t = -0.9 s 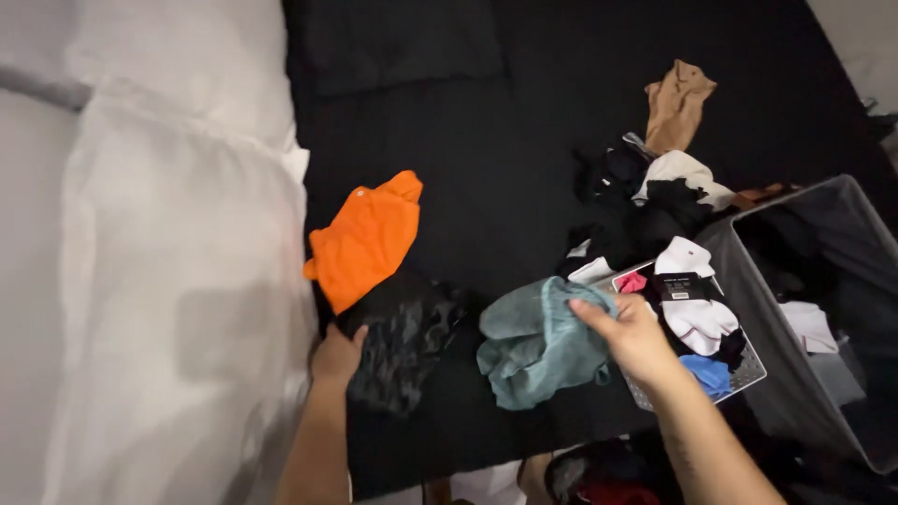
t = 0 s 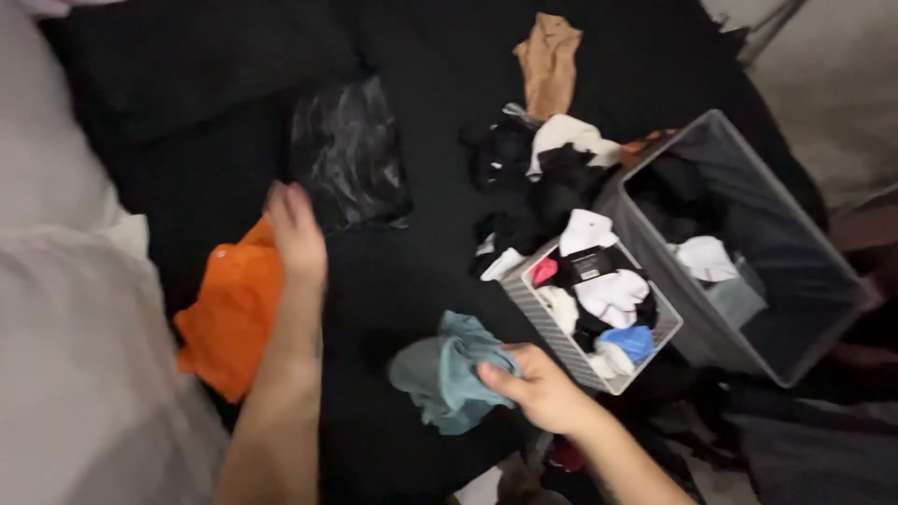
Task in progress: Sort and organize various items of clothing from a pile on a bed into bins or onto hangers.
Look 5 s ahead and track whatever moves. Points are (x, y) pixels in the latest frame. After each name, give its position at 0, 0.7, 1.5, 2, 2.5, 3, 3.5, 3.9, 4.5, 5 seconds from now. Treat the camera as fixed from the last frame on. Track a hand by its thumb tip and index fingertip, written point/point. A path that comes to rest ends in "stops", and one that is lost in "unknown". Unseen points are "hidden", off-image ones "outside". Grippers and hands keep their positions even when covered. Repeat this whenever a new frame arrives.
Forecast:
teal heathered T-shirt: (452, 372) (471, 290) (343, 344) (316, 326) (269, 297) (282, 284) (358, 360) (364, 357) (362, 326) (371, 356)
left hand: (307, 203)/(297, 189) (314, 406)/(305, 395) (126, 424)/(80, 424) outside outside outside outside (284, 504)/(291, 496) (286, 426)/(235, 432) outside
right hand: (481, 373)/(480, 392) (667, 206)/(603, 188) (610, 104)/(577, 105) (591, 90)/(569, 110) (598, 16)/(594, 33) (602, 104)/(610, 94) (556, 396)/(532, 395) (546, 375)/(528, 372) (496, 345)/(503, 315) (550, 364)/(544, 355)

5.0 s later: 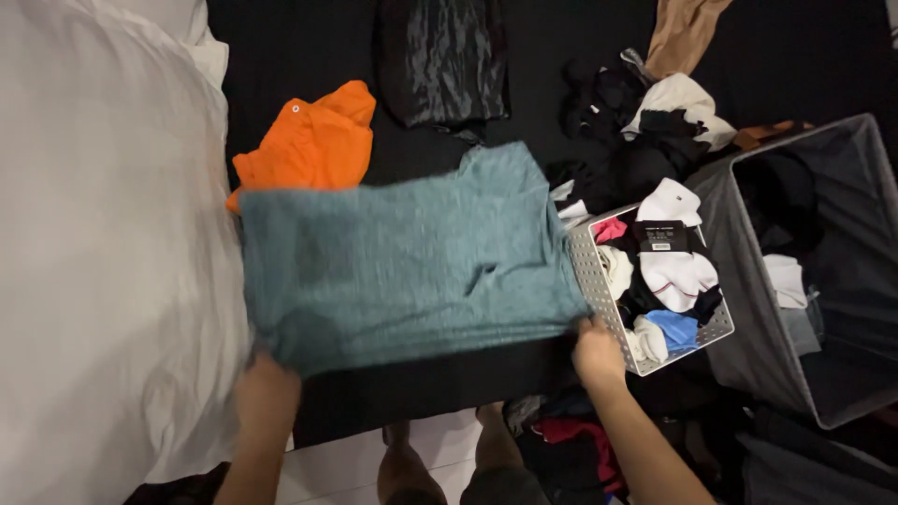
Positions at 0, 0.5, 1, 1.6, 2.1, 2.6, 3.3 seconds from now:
teal heathered T-shirt: (414, 267) (404, 284) (406, 279) (407, 277) (418, 306) (420, 322) (462, 305)
left hand: (284, 368)/(272, 366) (341, 357)/(334, 332) (308, 371)/(301, 362) (258, 235)/(247, 225) (261, 326)/(267, 308) (296, 331)/(249, 318) (406, 340)/(389, 325)
right hand: (586, 338)/(582, 328) (523, 297)/(524, 268) (534, 283)/(541, 276) (499, 166)/(519, 147) (550, 278)/(553, 272) (511, 304)/(518, 279) (495, 307)/(493, 291)

